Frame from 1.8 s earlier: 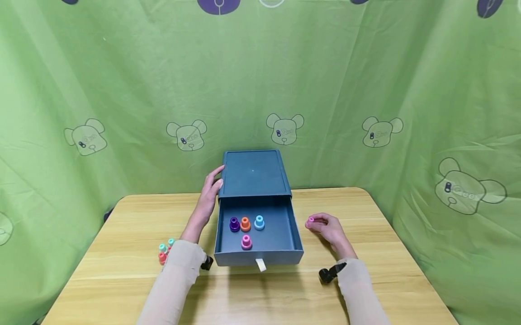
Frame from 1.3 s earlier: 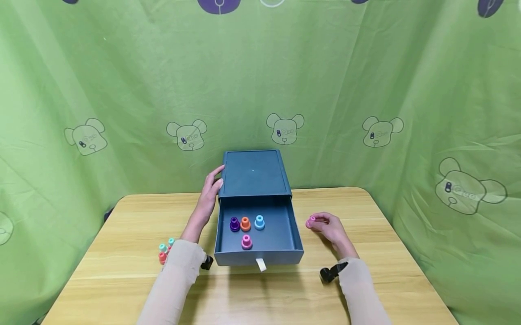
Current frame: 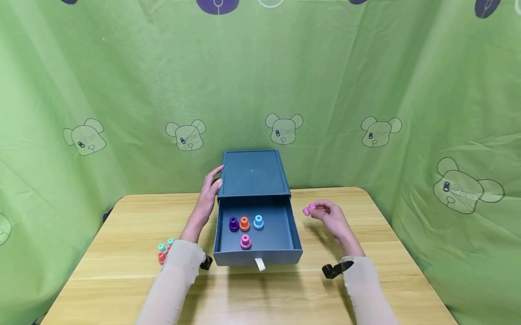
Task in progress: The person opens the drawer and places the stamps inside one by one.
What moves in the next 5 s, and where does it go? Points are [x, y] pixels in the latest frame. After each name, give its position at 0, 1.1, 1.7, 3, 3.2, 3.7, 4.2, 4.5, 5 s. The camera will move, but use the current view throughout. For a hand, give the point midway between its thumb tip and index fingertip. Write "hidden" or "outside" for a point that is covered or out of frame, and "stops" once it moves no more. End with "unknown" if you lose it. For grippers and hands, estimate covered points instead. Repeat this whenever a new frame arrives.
pink stamp: [309, 209] [302, 201] [296, 203] [279, 216] [275, 220] [264, 230] [261, 233] [261, 235] [261, 238]
right hand: [322, 207] [315, 199] [310, 201] [293, 214] [290, 218] [279, 229] [275, 233] [275, 235] [275, 237]

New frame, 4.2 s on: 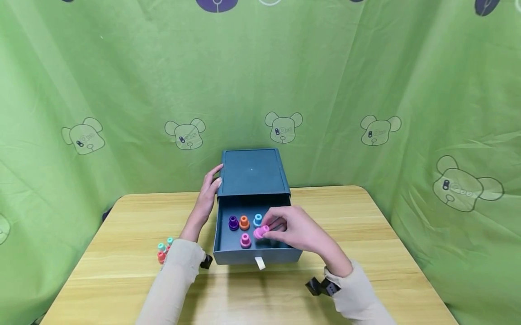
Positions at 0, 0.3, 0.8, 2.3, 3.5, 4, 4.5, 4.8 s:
right hand: [275, 231] [275, 234] [274, 236] [284, 225] [276, 266] [271, 268] [271, 264] [271, 263]

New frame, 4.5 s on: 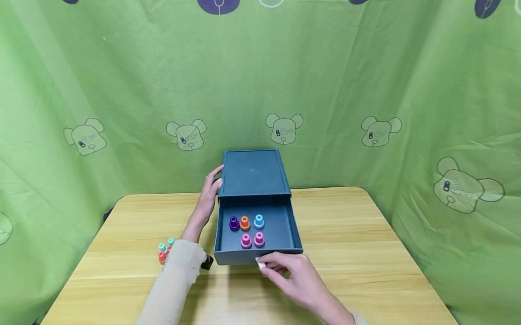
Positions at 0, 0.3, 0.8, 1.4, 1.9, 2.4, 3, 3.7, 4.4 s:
dark blue drawer with white pull tab: [258, 255] [258, 254] [258, 251] [257, 245] [256, 235] [257, 224] [256, 213] [255, 206] [255, 205]
right hand: [271, 264] [272, 264] [271, 261] [271, 253] [270, 242] [270, 230] [269, 219] [269, 211] [268, 208]

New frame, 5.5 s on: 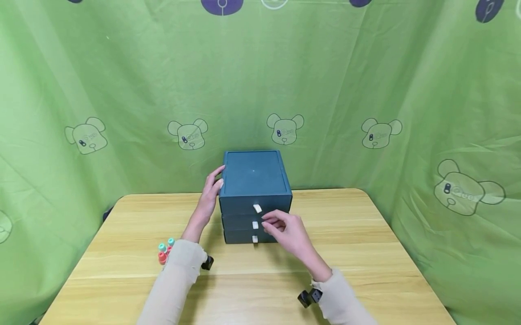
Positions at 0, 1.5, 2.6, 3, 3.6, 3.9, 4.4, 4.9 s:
dark blue drawer with white pull tab: [256, 222] [255, 221] [257, 221] [257, 223] [257, 228] [257, 231] [257, 237] [258, 247]
left hand: [237, 172] [245, 182] [249, 186] stops
right hand: [275, 221] [266, 225] [268, 224] [268, 227] [269, 231] [269, 235] [270, 243] [271, 253]

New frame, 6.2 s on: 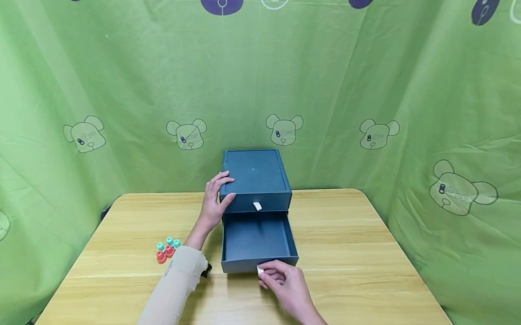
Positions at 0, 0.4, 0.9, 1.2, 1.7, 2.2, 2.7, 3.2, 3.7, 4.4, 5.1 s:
left hand: [248, 186] [248, 185] [248, 186] [248, 186] [247, 185] [243, 187] [237, 190] [213, 200] [186, 214] [176, 236] [178, 242]

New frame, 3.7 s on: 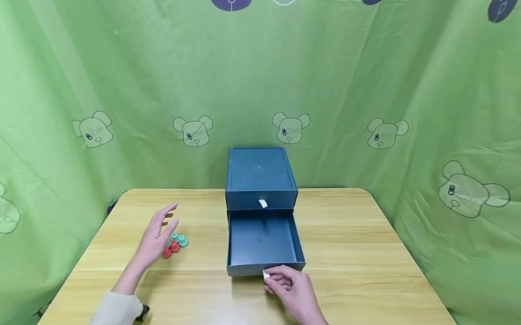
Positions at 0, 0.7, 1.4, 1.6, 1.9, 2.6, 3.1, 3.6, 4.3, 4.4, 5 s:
mint green stamp: [168, 243] [168, 243] [167, 242] [167, 242] [167, 241] [166, 231] [179, 224] [198, 221] [226, 221] [226, 221] [232, 217]
left hand: [191, 211] [181, 232] [183, 238] [183, 238] [183, 238] [180, 225] [193, 219] [212, 216] [240, 216] [241, 215] [247, 212]

